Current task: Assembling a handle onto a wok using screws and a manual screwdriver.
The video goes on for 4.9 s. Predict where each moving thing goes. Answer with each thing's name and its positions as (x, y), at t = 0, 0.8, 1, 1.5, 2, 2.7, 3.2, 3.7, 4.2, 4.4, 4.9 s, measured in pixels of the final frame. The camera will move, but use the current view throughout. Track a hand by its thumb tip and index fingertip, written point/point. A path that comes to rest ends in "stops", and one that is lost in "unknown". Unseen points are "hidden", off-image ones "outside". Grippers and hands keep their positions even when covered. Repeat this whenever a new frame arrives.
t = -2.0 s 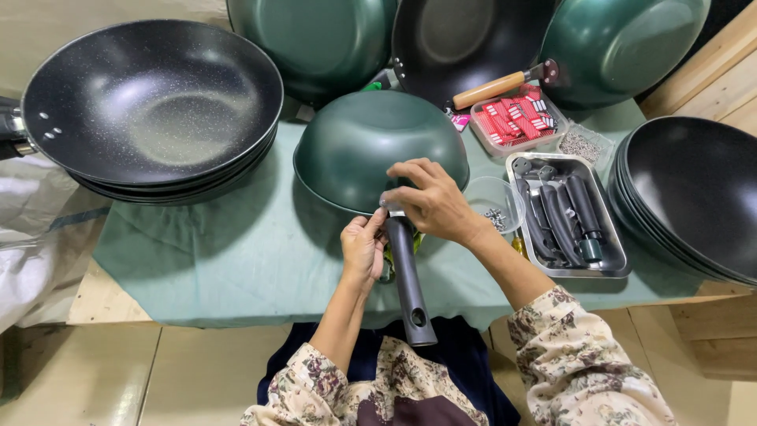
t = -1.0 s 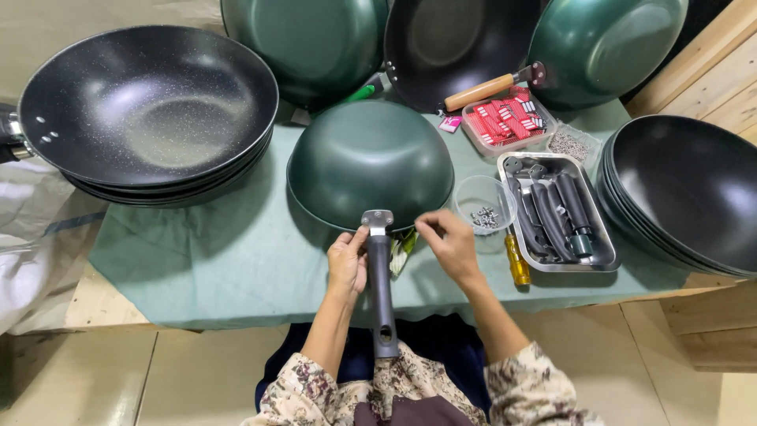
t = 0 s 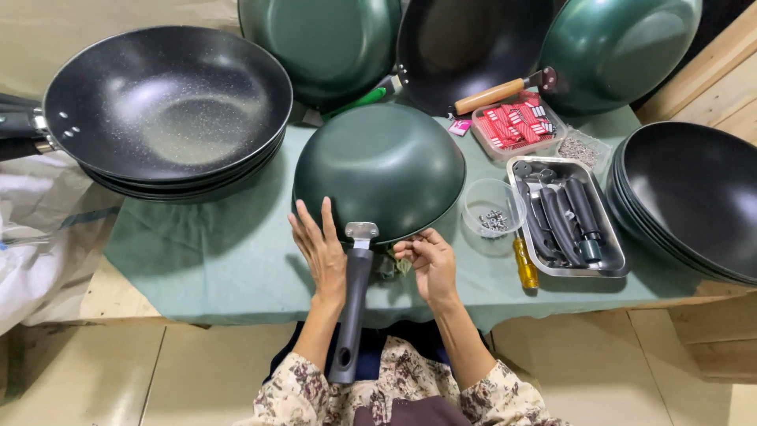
green wok with black interior and long handle: (378, 173) (383, 167) (384, 165) (395, 165) (414, 171) (374, 187) (387, 208) (395, 210) (395, 209) (393, 204) (404, 206)
green patterned cloth: (395, 263) (444, 243) (486, 258) (514, 273) stops
round clear plastic tub of screws: (493, 209) (493, 209) (493, 209) (493, 209) (493, 209) (493, 209) (503, 208) (500, 186) stops
left hand: (343, 237)/(325, 200) (339, 201)/(333, 173) (341, 199)/(332, 170) (342, 202)/(329, 158) (324, 183)/(315, 142) (303, 232)/(300, 241) (325, 248)/(319, 253) (320, 236)/(320, 240) (286, 220)/(316, 237) (312, 256)/(327, 252) (461, 282)/(474, 281)
right hand: (416, 238)/(413, 231) (439, 263)/(436, 249) (489, 277)/(474, 262) (454, 224)/(464, 199) (432, 204)/(457, 181) (454, 210)/(454, 184) (493, 239)/(492, 232) (490, 212)/(488, 209) (537, 237)/(533, 227) (548, 266)/(542, 260) (521, 280)/(534, 263)

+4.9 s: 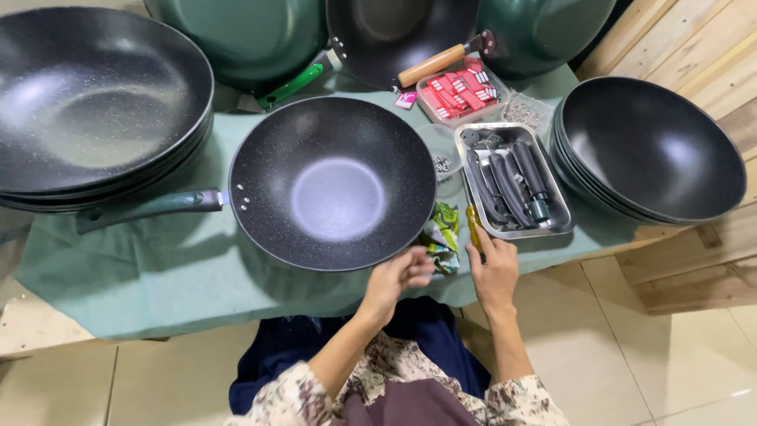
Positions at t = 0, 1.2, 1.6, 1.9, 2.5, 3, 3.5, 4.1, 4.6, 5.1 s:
yellow-handled screwdriver: (474, 222) (418, 219) (329, 182) (317, 182) (314, 185) (309, 177) stops
left hand: (409, 254)/(422, 252) (346, 231)/(354, 210) (232, 224)/(229, 212) (241, 206)/(238, 205) stops
right hand: (468, 244)/(477, 227) (468, 238)/(466, 222) (375, 179)/(367, 169) (357, 178)/(351, 169) (357, 182)/(349, 173) (350, 169)/(342, 161) (352, 167)/(344, 158) (352, 169)/(344, 160) (350, 173)/(337, 156) (352, 157)/(349, 158)

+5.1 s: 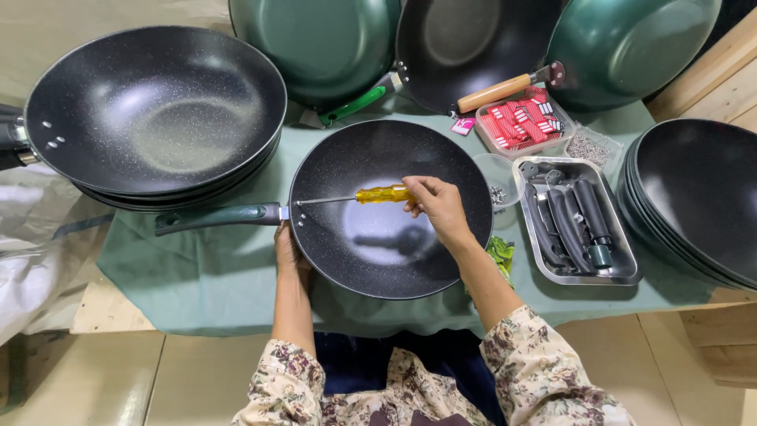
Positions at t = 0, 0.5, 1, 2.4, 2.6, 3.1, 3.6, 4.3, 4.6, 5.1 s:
right hand: (410, 182)/(406, 182) (410, 182)/(406, 177) (408, 194)/(407, 181) (408, 188)/(407, 187) (406, 199)/(408, 183) (407, 198)/(408, 186) (409, 189)/(409, 183) stops

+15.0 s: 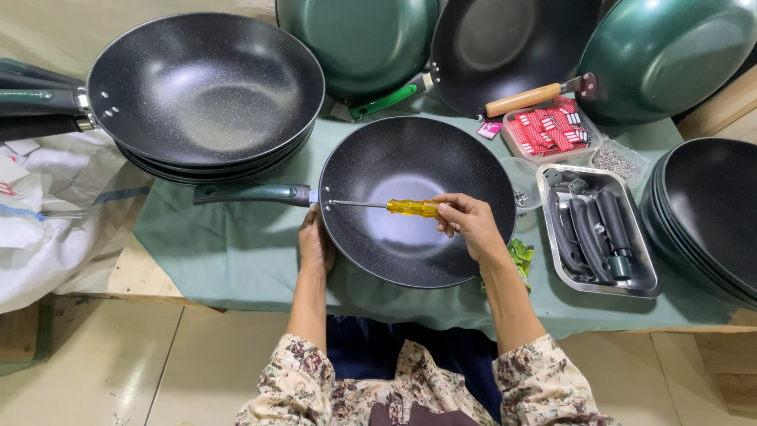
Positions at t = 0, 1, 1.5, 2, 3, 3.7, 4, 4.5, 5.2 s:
right hand: (440, 207)/(436, 198) (443, 195)/(441, 184) (443, 192)/(441, 185) (441, 191)/(441, 189) (441, 195)/(442, 181) (443, 185)/(441, 181) (441, 190)/(440, 179) (440, 187)/(440, 181) (438, 193)/(438, 181)

